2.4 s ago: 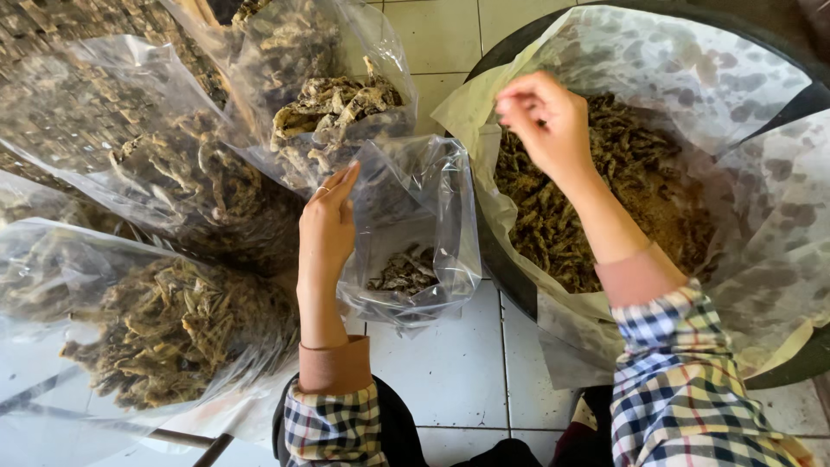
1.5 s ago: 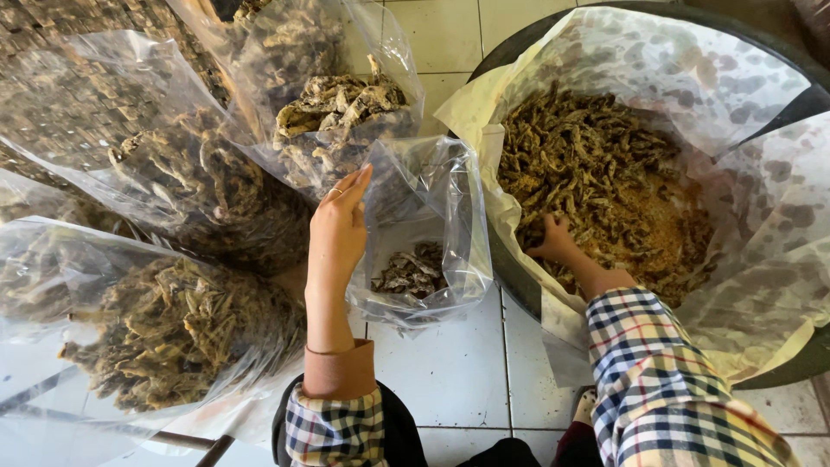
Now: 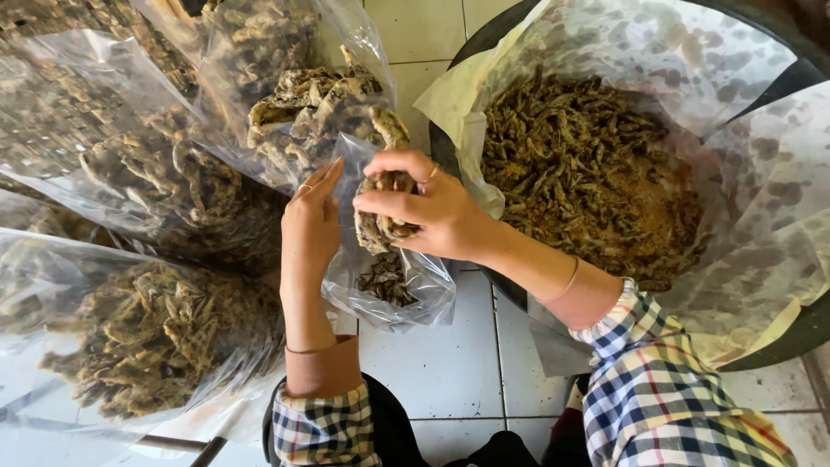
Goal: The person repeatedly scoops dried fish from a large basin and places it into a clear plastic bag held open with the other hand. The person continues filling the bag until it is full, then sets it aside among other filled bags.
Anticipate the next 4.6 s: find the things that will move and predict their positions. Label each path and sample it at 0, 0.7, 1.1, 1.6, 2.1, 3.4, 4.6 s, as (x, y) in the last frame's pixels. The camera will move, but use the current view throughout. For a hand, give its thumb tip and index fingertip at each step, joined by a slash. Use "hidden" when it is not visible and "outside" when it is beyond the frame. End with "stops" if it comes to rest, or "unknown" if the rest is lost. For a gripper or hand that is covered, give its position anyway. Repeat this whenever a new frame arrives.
partly filled clear plastic bag: (386, 253) (391, 230) (396, 233) (398, 233) (397, 231) (393, 233) (402, 243)
left hand: (329, 200)/(337, 158) (325, 196)/(334, 157) (334, 201)/(347, 163) (336, 203)/(354, 166) (337, 201)/(356, 166) (330, 197)/(343, 159) (370, 206)/(382, 171)
right hand: (370, 232)/(357, 204) (419, 180)/(405, 174) (489, 226)/(506, 196) (504, 238)/(499, 222) (514, 251)/(498, 232) (423, 184)/(416, 175) (479, 163)/(487, 123)

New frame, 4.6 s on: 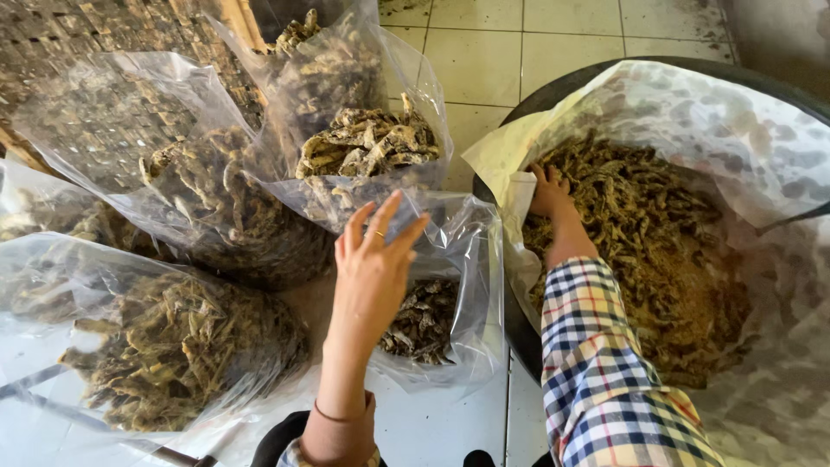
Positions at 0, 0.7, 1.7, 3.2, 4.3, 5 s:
left hand: (408, 250)/(424, 217) (487, 244)/(511, 224) (483, 271)/(496, 233) (388, 247)/(404, 235) (458, 301)/(470, 264) (445, 296)/(454, 252)
right hand: (518, 202)/(531, 162) (513, 221)/(527, 182) (512, 220)/(525, 179) (427, 281)/(425, 258) (534, 232)/(522, 218) (593, 183)/(587, 166)

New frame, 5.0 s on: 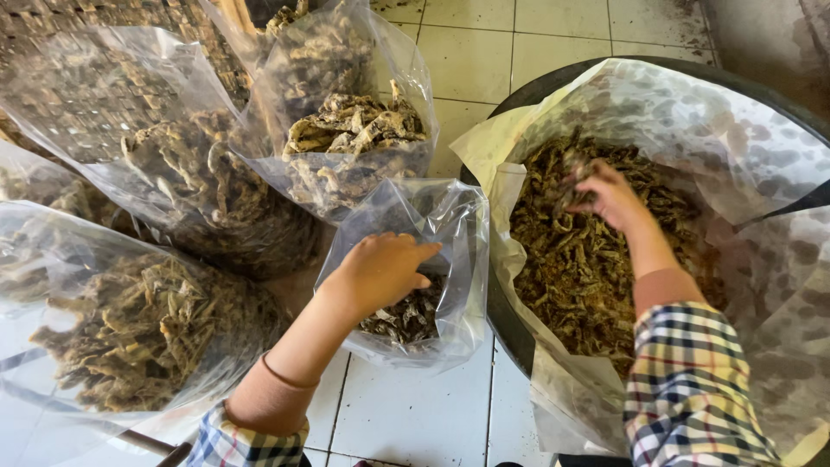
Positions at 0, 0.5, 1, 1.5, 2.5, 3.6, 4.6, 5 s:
handful of dried fish: (578, 184) (442, 202) hidden hidden hidden hidden hidden hidden
left hand: (427, 286)/(438, 244) (346, 236)/(381, 210) (384, 249)/(394, 229) (419, 267)/(422, 246) (431, 273)/(425, 251) (400, 270)/(404, 252) (411, 262)/(407, 245) (424, 264)/(416, 249)
right hand: (576, 187)/(572, 170) (458, 218)/(432, 186) (485, 197)/(463, 177) (551, 235)/(597, 209) (549, 237)/(598, 219) (590, 135)/(607, 103) (544, 140)/(544, 141) (502, 263)/(497, 249)

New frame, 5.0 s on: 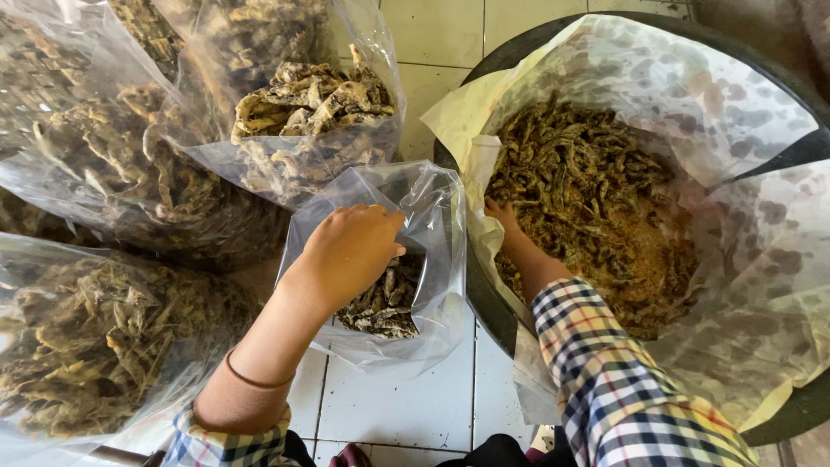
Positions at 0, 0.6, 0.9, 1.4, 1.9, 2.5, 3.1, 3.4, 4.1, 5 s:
handful of dried fish: hidden hidden hidden (559, 192) (382, 219) hidden hidden hidden hidden hidden
handful of dried fish: hidden hidden hidden hidden hidden hidden hidden hidden (566, 227) (384, 205)
left hand: (399, 253)/(389, 236) (403, 257)/(391, 237) (403, 262)/(391, 240) (401, 261)/(389, 241) (326, 227)/(342, 214) (377, 251)/(369, 231) (403, 262)/(393, 238) (410, 262)/(399, 240) (404, 265)/(396, 240) (355, 239)/(344, 230)
right hand: (483, 238)/(478, 224) (501, 271)/(494, 252) (519, 272)/(514, 249) (545, 202)/(545, 182) (386, 262)/(368, 211) (499, 138)/(499, 131) (514, 272)/(540, 217) (517, 266)/(543, 217) (554, 228)/(557, 213) (400, 255)/(374, 193)

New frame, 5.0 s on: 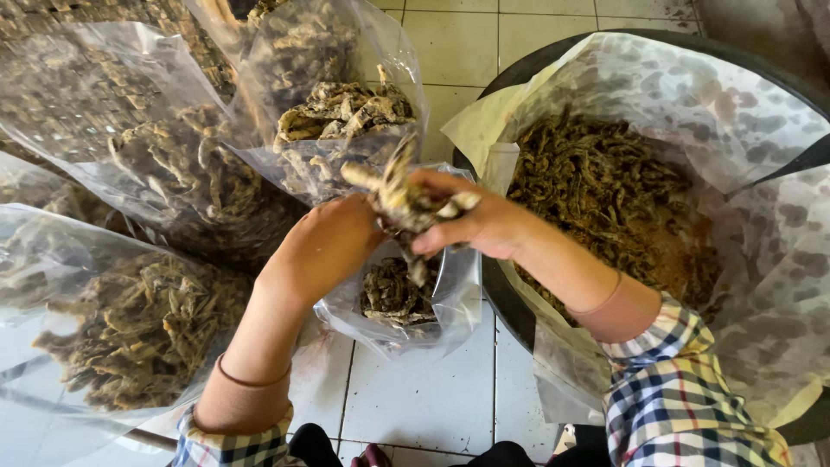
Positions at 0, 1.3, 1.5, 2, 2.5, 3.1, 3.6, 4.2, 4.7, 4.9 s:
handful of dried fish: hidden hidden hidden hidden hidden hidden (555, 245) (395, 234) hidden hidden
left hand: (381, 238)/(371, 231) (415, 249)/(422, 224) (420, 251)/(427, 225) (415, 251)/(421, 220) (414, 255)/(418, 226) (413, 256)/(419, 227) (415, 255)/(420, 223) (346, 225)/(356, 218) (358, 229)/(388, 201) (395, 238)/(396, 207)
right hand: (423, 247)/(399, 195) (518, 289)/(508, 262) (532, 292)/(537, 256) (537, 313)/(523, 283) (550, 313)/(524, 282) (566, 326)/(544, 308) (554, 259)/(552, 247) (417, 267)/(391, 251) (527, 161)/(516, 153) (564, 215)/(579, 202)

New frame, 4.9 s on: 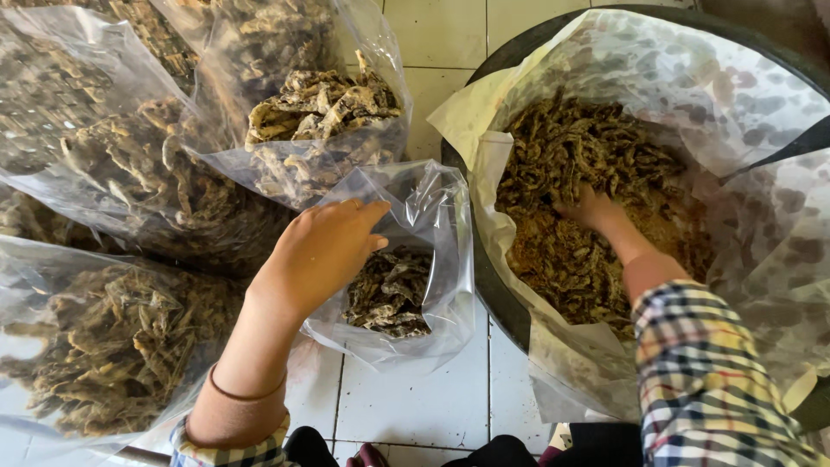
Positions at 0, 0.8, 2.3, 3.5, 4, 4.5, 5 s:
left hand: (381, 242)/(381, 207) (407, 244)/(406, 213) (410, 258)/(411, 230) (352, 238)/(365, 200) (360, 243)/(378, 198) (385, 260)/(391, 218) (398, 254)/(406, 218)
right hand: (557, 204)/(572, 190) (509, 284)/(502, 244) (523, 299)/(528, 276) (415, 224)/(430, 157) (462, 186)/(457, 178) (592, 268)/(627, 256) (518, 263)/(534, 251)

